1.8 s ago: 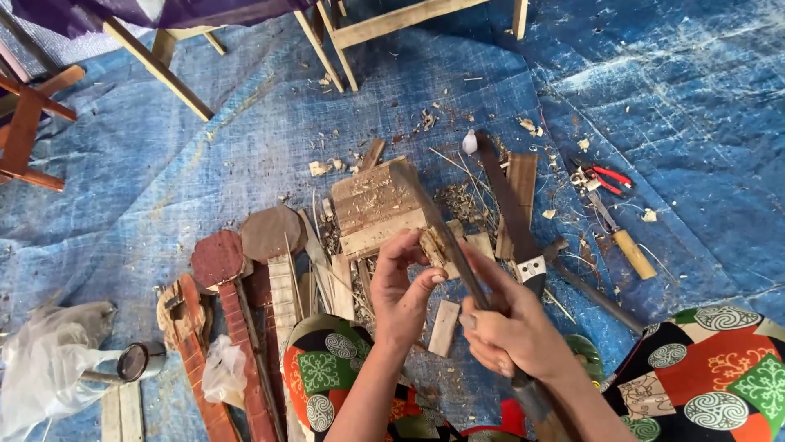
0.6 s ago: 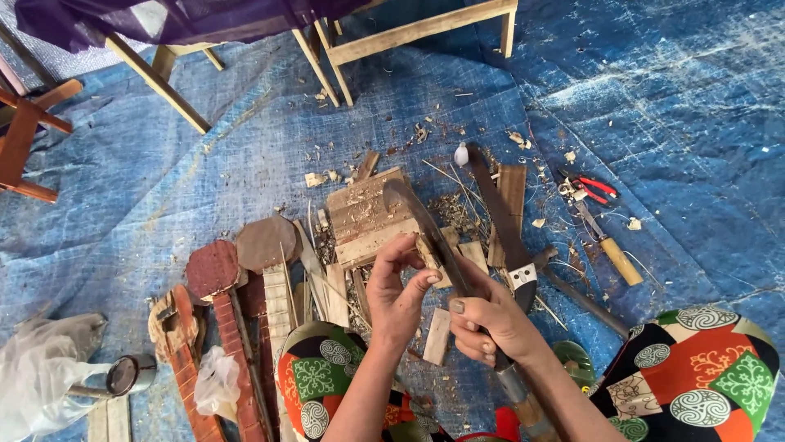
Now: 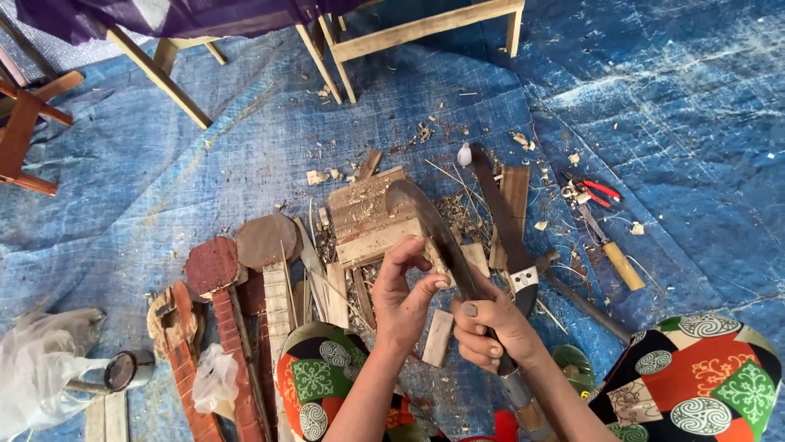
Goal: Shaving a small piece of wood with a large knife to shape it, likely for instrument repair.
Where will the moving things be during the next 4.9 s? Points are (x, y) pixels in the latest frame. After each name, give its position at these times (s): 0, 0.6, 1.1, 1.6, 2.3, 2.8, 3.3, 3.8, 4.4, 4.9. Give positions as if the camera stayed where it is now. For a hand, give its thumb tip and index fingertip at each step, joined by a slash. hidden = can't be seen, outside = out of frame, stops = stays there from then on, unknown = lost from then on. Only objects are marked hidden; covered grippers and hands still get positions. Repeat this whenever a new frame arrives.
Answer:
long tapered piece of wood: (438, 260) (436, 258) (438, 246) (440, 250) (446, 248) (443, 250) (442, 252) (448, 242) (451, 249) (448, 239)
left hand: (449, 283)/(425, 244) (447, 281)/(423, 244) (441, 279)/(416, 240) (444, 279)/(419, 240) (448, 280)/(423, 240) (458, 270)/(428, 229) (457, 269)/(429, 229) (454, 272)/(427, 230) (459, 272)/(431, 232) (462, 266)/(429, 220)
right hand: (465, 313)/(443, 253) (461, 312)/(444, 251) (450, 314)/(441, 249) (466, 325)/(459, 239) (465, 327)/(459, 243) (474, 316)/(460, 242) (472, 308)/(455, 246) (460, 312)/(456, 246) (475, 322)/(467, 239) (465, 296)/(456, 243)

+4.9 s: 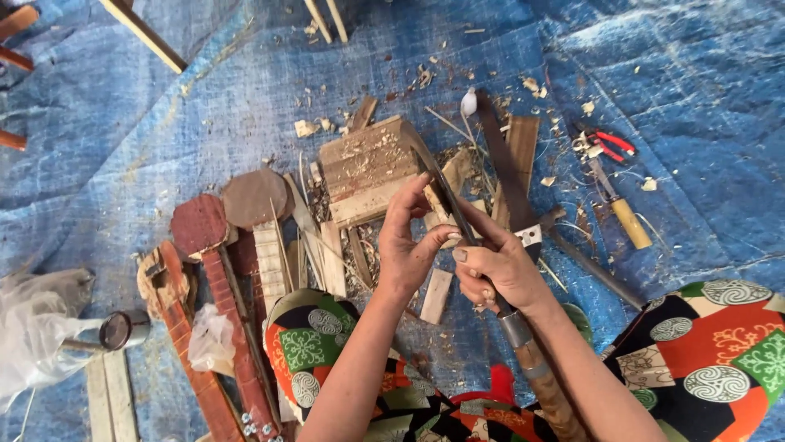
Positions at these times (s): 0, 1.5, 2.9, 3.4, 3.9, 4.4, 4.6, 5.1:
large hooked knife with wooden handle: (478, 255) (471, 321) (471, 321) (471, 321) (489, 323) (467, 312) stops
long tapered piece of wood: (444, 196) (294, 163) (332, 172) (342, 173) (332, 187) (336, 204) (340, 235) (334, 270)
flat squarish wooden board: (473, 214) (473, 214) (480, 187) (572, 182) (572, 182) (572, 182) (580, 186) (603, 169)
left hand: (459, 226)/(424, 175) (316, 190)/(278, 142) (326, 202)/(296, 158) (343, 204)/(312, 155) (312, 201)/(282, 149) (312, 222)/(295, 170) (323, 267)/(305, 214) (284, 255)/(306, 261)
right hand: (462, 259)/(453, 200) (458, 242)/(488, 221) (505, 198)/(509, 197) (487, 268)/(495, 265) (480, 339)/(479, 329) (501, 261)/(510, 262) (545, 210)/(569, 200) (594, 197)/(596, 206)

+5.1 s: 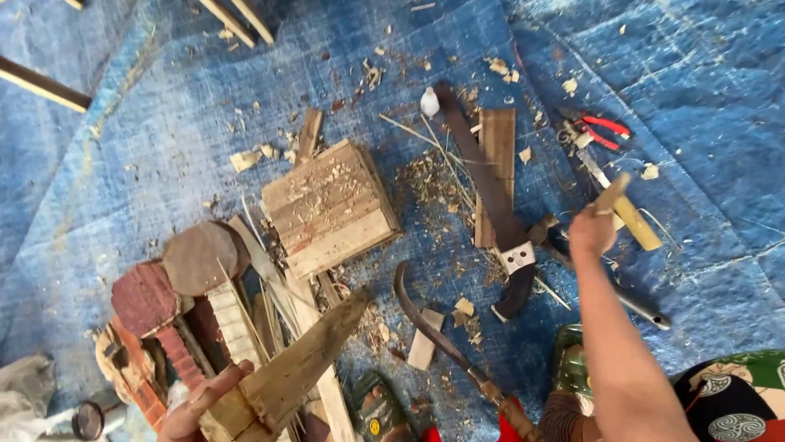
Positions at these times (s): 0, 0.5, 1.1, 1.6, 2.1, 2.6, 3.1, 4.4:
large hooked knife with wooden handle: (476, 376) (476, 376) (476, 376) (476, 376) (476, 376) (476, 376) (476, 376) (489, 315)
long tapered piece of wood: (288, 374) (256, 361) (259, 393) (224, 391) (248, 406) (276, 413) (212, 377) outside
flat squarish wooden board: (611, 195) (600, 200) (399, 261) (338, 253) (436, 246) (413, 274) (381, 314) (411, 273)
small brown wood offcut: hidden hidden (373, 271) hidden hidden hidden hidden (357, 386)
left hand: (215, 382)/(250, 369) (250, 435)/(196, 365) (317, 404)/(249, 341) (254, 419)/(215, 391) (272, 437)/(232, 401) (300, 439)/(252, 392) (279, 363)/(168, 355) (221, 408)/(105, 411)
right hand: (592, 204)/(595, 212) (611, 201)/(606, 200) (461, 241)/(433, 225) (381, 255)/(382, 224) (432, 251)/(439, 241) (352, 341)/(334, 344) (390, 343)/(384, 322) (464, 304)/(461, 271)

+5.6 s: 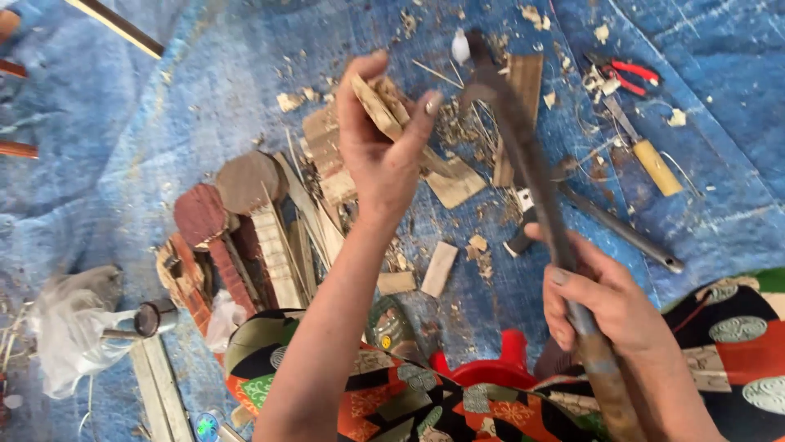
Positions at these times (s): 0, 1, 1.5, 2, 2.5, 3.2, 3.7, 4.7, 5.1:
large hooked knife with wooden handle: (562, 258) (468, 283) (465, 282) (482, 274) (492, 275) (497, 289) (473, 275) (484, 277) (494, 279)
long tapered piece of wood: (392, 120) (390, 177) (389, 173) (403, 156) (410, 161) (405, 166) (395, 158) (418, 166) (419, 163)
left hand: (434, 100)/(382, 56) (362, 169)/(361, 161) (373, 171)/(370, 157) (386, 171)/(376, 157) (387, 166)/(378, 154) (384, 166)/(375, 155) (387, 166)/(379, 158) (408, 173)/(398, 170) (405, 171)/(393, 162)
right hand: (552, 275)/(531, 221) (482, 299)/(455, 232) (476, 286)/(452, 229) (496, 295)/(468, 226) (516, 310)/(477, 241) (510, 317)/(474, 239) (498, 267)/(458, 224) (487, 280)/(472, 219) (513, 291)/(471, 228)

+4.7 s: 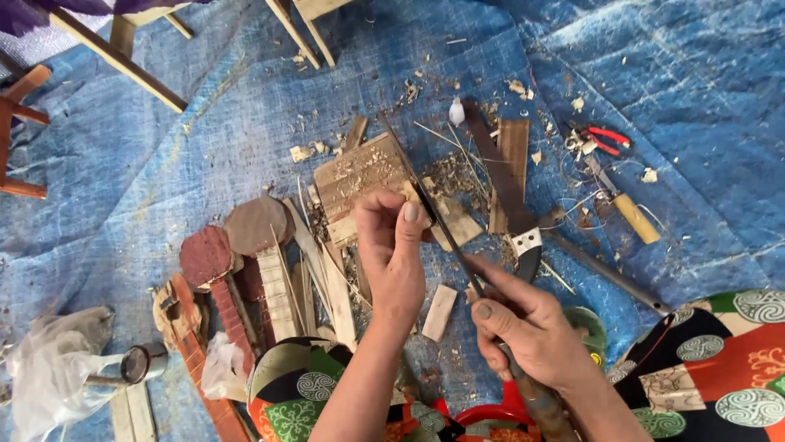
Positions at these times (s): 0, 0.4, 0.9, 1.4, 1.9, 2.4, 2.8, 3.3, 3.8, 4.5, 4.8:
large hooked knife with wooden handle: (478, 291) (486, 286) (481, 286) (472, 287) (462, 275) (486, 272) (470, 279) (468, 272) (470, 275) (470, 271) (466, 260)
long tapered piece of wood: (422, 199) (422, 197) (417, 196) (409, 199) (410, 195) (420, 195) (411, 190) (421, 187) (428, 194) (421, 187) (410, 184)
left hand: (414, 204)/(405, 202) (411, 203)/(401, 197) (410, 205)/(400, 198) (405, 208)/(397, 205) (402, 203)/(394, 203) (404, 198)/(400, 198) (403, 197)/(399, 198) (403, 197)/(399, 198) (407, 194)/(404, 196) (399, 194)/(395, 194) (400, 185)/(397, 189)
right hand: (481, 299)/(467, 249) (503, 301)/(466, 253) (495, 286)/(461, 255) (486, 294)/(454, 259) (470, 295)/(455, 258) (494, 303)/(467, 258) (485, 276)/(451, 258) (470, 283)/(447, 256) (469, 282)/(457, 252) (465, 281)/(446, 255) (476, 274)/(448, 253)

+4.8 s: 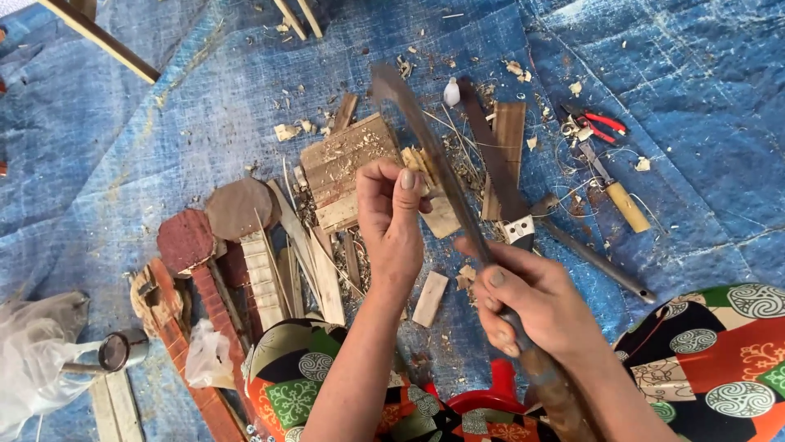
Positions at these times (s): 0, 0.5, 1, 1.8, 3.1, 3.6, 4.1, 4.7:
large hooked knife with wooden handle: (486, 260) (478, 262) (478, 261) (494, 260) (496, 340) (496, 340) (496, 340) (507, 307)
long tapered piece of wood: (420, 172) (420, 175) (421, 170) (425, 175) (375, 234) (374, 250) (289, 303) (295, 271)
left hand: (409, 173)/(405, 176) (405, 177)/(400, 180) (404, 178)/(401, 181) (386, 175)/(384, 177) (387, 214)/(378, 190) (278, 237)/(291, 216) (207, 234)/(261, 246) (218, 203)/(269, 213)
right hand: (491, 271)/(460, 247) (484, 262)/(452, 245) (482, 271)/(457, 248) (488, 261)/(474, 241) (499, 292)/(516, 249) (416, 279)/(413, 250) (442, 289)/(444, 265) (506, 318)/(507, 297)

